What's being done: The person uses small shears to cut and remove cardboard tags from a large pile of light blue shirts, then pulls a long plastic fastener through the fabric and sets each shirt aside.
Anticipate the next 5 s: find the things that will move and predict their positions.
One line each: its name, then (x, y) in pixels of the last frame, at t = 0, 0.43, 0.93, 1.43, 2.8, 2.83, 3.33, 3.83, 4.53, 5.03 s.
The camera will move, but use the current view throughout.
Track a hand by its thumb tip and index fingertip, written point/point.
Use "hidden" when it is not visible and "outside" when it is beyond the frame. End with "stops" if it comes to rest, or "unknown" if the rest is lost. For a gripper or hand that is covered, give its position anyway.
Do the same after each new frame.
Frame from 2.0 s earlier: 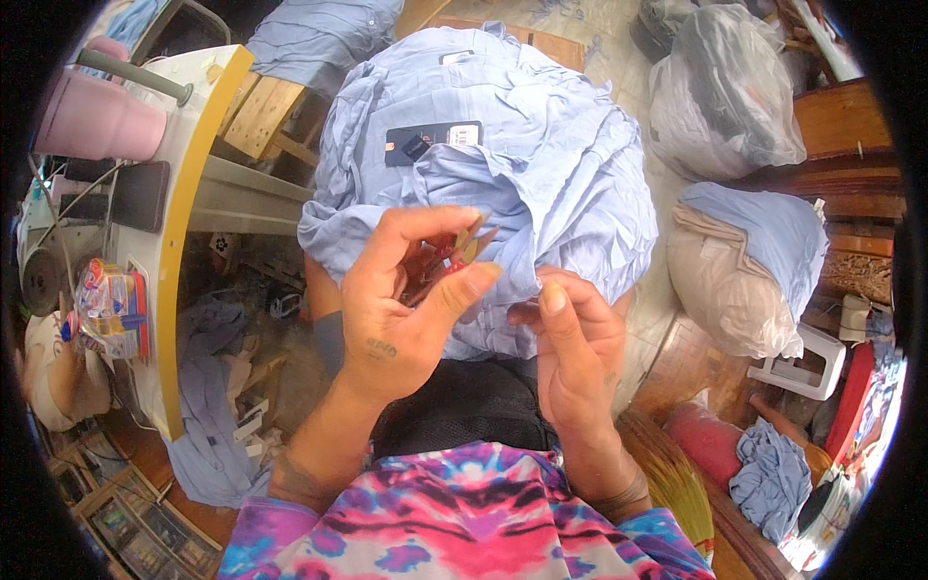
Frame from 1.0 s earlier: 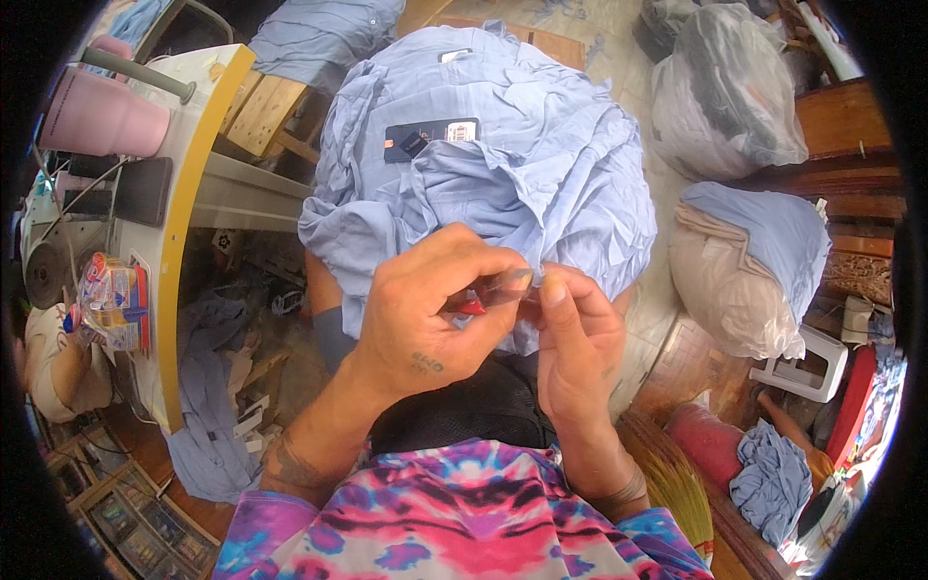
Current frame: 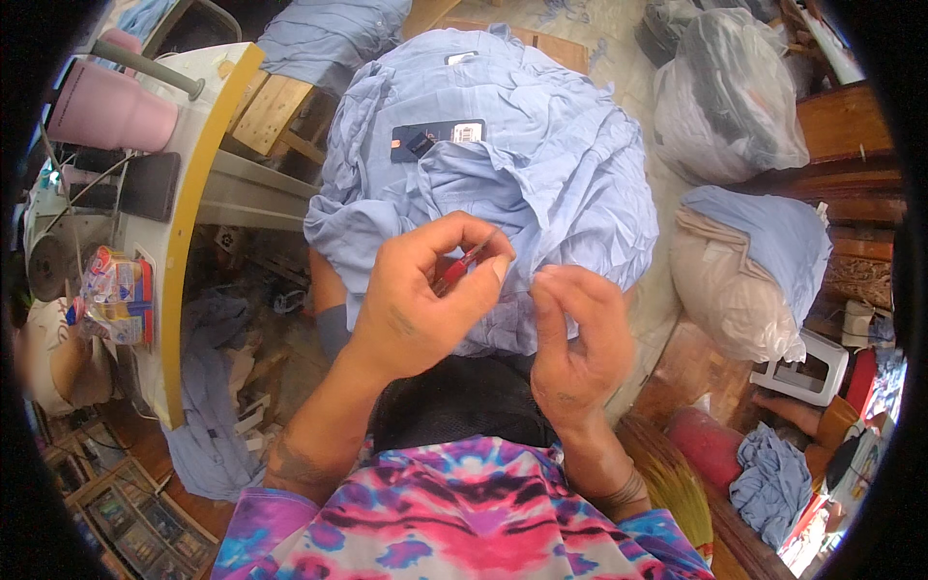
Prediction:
small red-handled thread snips: (460, 267) (464, 261) (449, 289) (501, 326) (496, 300) (489, 296) (473, 300) (488, 296) (485, 292) (478, 295)
left hand: (503, 266)/(505, 256) (510, 269)/(508, 275) (495, 287)/(495, 276) (493, 313)/(516, 290) (478, 293)/(499, 270) (475, 289)/(494, 265) (484, 294)/(505, 270) (483, 286)/(492, 263) (496, 316)/(499, 263) (490, 307)/(496, 267)
right hand: (538, 291)/(543, 275) (521, 316)/(529, 298) (535, 307)/(515, 292) (533, 315)/(536, 298) (523, 302)/(517, 284) (523, 301)/(517, 284) (520, 300)/(514, 282) (513, 302)/(513, 283) (525, 303)/(520, 278) (520, 307)/(516, 286)

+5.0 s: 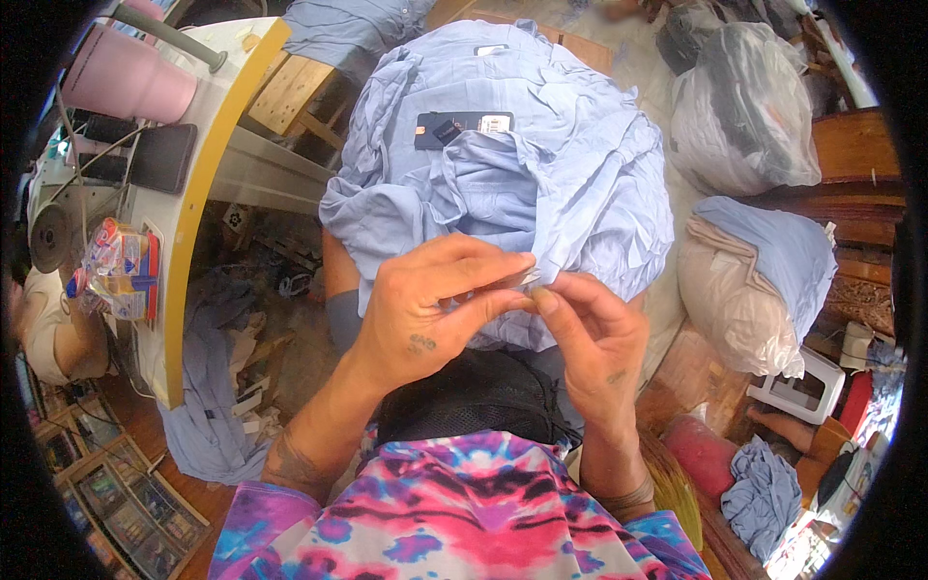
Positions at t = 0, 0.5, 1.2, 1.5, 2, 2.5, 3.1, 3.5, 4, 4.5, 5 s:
small red-handled thread snips: (500, 287) (500, 283) (489, 298) (506, 308) (503, 300) (465, 265) (491, 286) (493, 277) (482, 285) (483, 322) (491, 310)
light blue shirt: (516, 191) (515, 192) (505, 193) (507, 193) (508, 191) (508, 191) (508, 190) (508, 190) (507, 200) (492, 209) (482, 204)
left hand: (511, 301)/(520, 261) (508, 299)/(516, 257) (505, 296)/(518, 272) (502, 298)/(517, 277) (515, 293)/(520, 268) (489, 266)/(493, 243) (505, 286)/(516, 263) (512, 293)/(515, 243) (523, 289)/(520, 284) (469, 323)/(516, 334) (474, 319)/(518, 334)
right hand: (541, 303)/(538, 281) (544, 302)/(538, 282) (543, 303)/(537, 282) (540, 303)/(540, 279) (553, 288)/(533, 275) (542, 289)/(531, 284) (541, 286)/(531, 277) (553, 281)/(538, 275) (549, 287)/(524, 291) (537, 274)/(507, 287) (540, 278)/(515, 284)

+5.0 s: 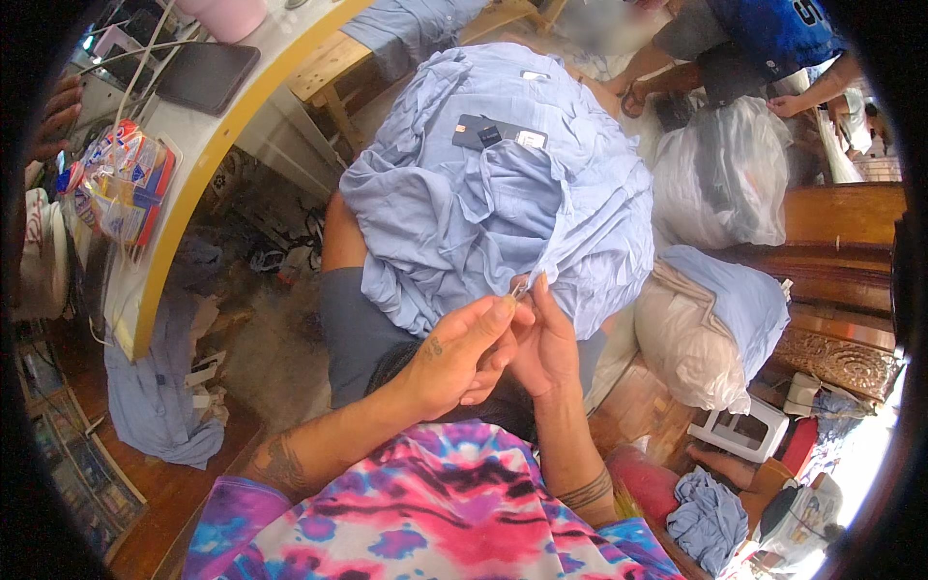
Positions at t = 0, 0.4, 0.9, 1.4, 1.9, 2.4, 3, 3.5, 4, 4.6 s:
small red-handled thread snips: (512, 297) (516, 295) (509, 313) (497, 308) (504, 291) (488, 240) (487, 263) (495, 281) (485, 303) (494, 309)
light blue shirt: (508, 206) (510, 205) (538, 201) (519, 194) (510, 203) (511, 194) (521, 181) (534, 190) (531, 199) (530, 215)
left hand: (500, 301)/(528, 324) (497, 297)/(528, 325) (492, 299)/(520, 322) (494, 278)/(510, 302) (490, 280)/(503, 307) (517, 246)/(505, 243) (496, 234)/(498, 262) (497, 254)/(499, 271) (483, 264)/(498, 301) (493, 276)/(510, 316)
right hand: (547, 280)/(525, 281) (544, 281)/(525, 281) (527, 284)/(519, 287) (516, 269)/(508, 275) (519, 279)/(519, 267) (524, 242)/(523, 253) (519, 248)/(518, 252) (528, 255)/(501, 272) (522, 271)/(494, 283) (527, 280)/(512, 300)

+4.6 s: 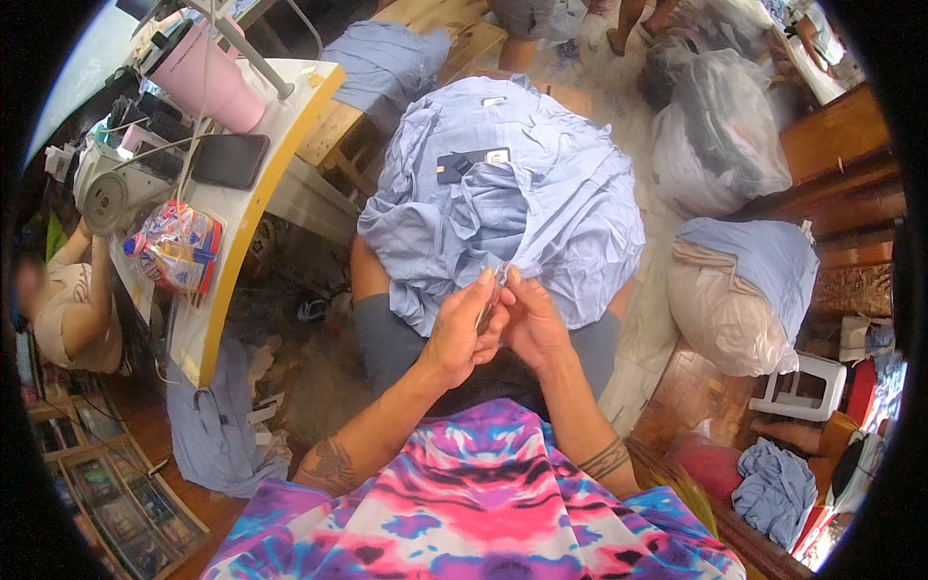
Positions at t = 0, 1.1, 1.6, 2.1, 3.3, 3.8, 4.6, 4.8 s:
small red-handled thread snips: (490, 299) (491, 289) (496, 277) (502, 259) (490, 262) (497, 247) (487, 254) (503, 247)
light blue shirt: (508, 217) (505, 216) (499, 214) (494, 210) (492, 206) (493, 200) (497, 210) (485, 209)
left hand: (481, 271)/(507, 303) (483, 268)/(501, 302) (480, 249)/(512, 278) (483, 235)/(518, 258) (508, 243)/(510, 257) (517, 250)/(509, 251) (517, 253)/(505, 242) (537, 256)/(527, 248)
right hand: (518, 272)/(509, 291) (511, 292)/(505, 283) (517, 305)/(516, 284) (524, 316)/(527, 292) (526, 318)/(518, 304) (540, 260)/(499, 273) (539, 274)/(500, 274) (549, 299)/(520, 294)

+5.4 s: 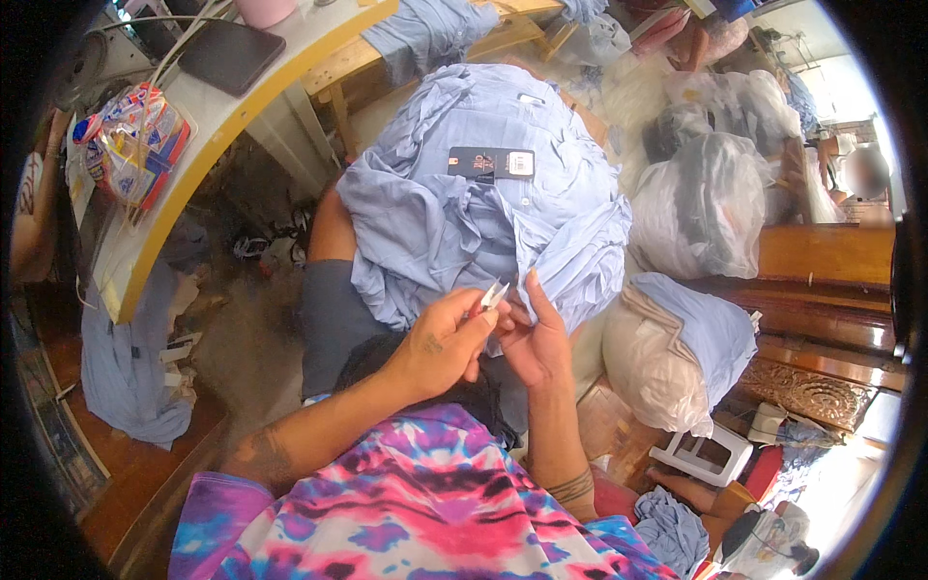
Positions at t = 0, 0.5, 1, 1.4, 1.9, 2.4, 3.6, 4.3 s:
small red-handled thread snips: (489, 302) (501, 306) (504, 304) (506, 303) (500, 291) (484, 279) (429, 268) hidden
light blue shirt: (489, 215) (482, 219) (479, 220) (480, 221) (479, 220) (483, 224) (481, 235) (699, 177)
left hand: (495, 312)/(503, 311) (516, 318)/(512, 325) (516, 315)/(509, 320) (518, 312)/(506, 320) (509, 303)/(494, 298) (492, 285)/(484, 289) (444, 281)/(447, 272) unknown
right hand: (536, 274)/(521, 282) (541, 271)/(514, 279) (541, 272)/(513, 276) (538, 272)/(507, 274) (525, 274)/(512, 270) (502, 282)/(513, 269) (501, 295)/(453, 290) unknown

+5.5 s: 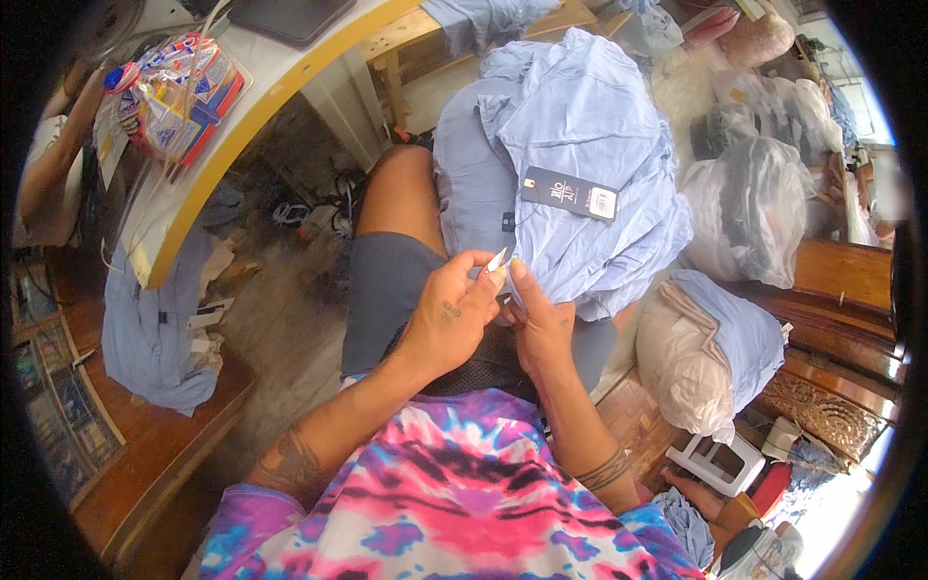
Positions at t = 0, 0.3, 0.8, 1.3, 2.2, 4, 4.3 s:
small red-handled thread snips: (489, 267) (483, 261) (526, 202) (356, 185) (490, 283) (489, 240) (457, 206)
navy cardboard hang tag: (570, 194) (570, 194) (565, 195) (427, 193) (440, 201) stops
left hand: (498, 272)/(499, 271) (485, 266)/(486, 262) (537, 249)/(523, 197) (409, 199)/(389, 182) (500, 290)/(496, 286) (498, 243)/(493, 238) (474, 214)/(477, 217)
right hand: (519, 267)/(521, 268) (521, 266)/(522, 272) (520, 261)/(513, 277) (533, 257)/(521, 267) (533, 253)/(507, 262) (513, 261)/(523, 247) (502, 275)/(519, 258)

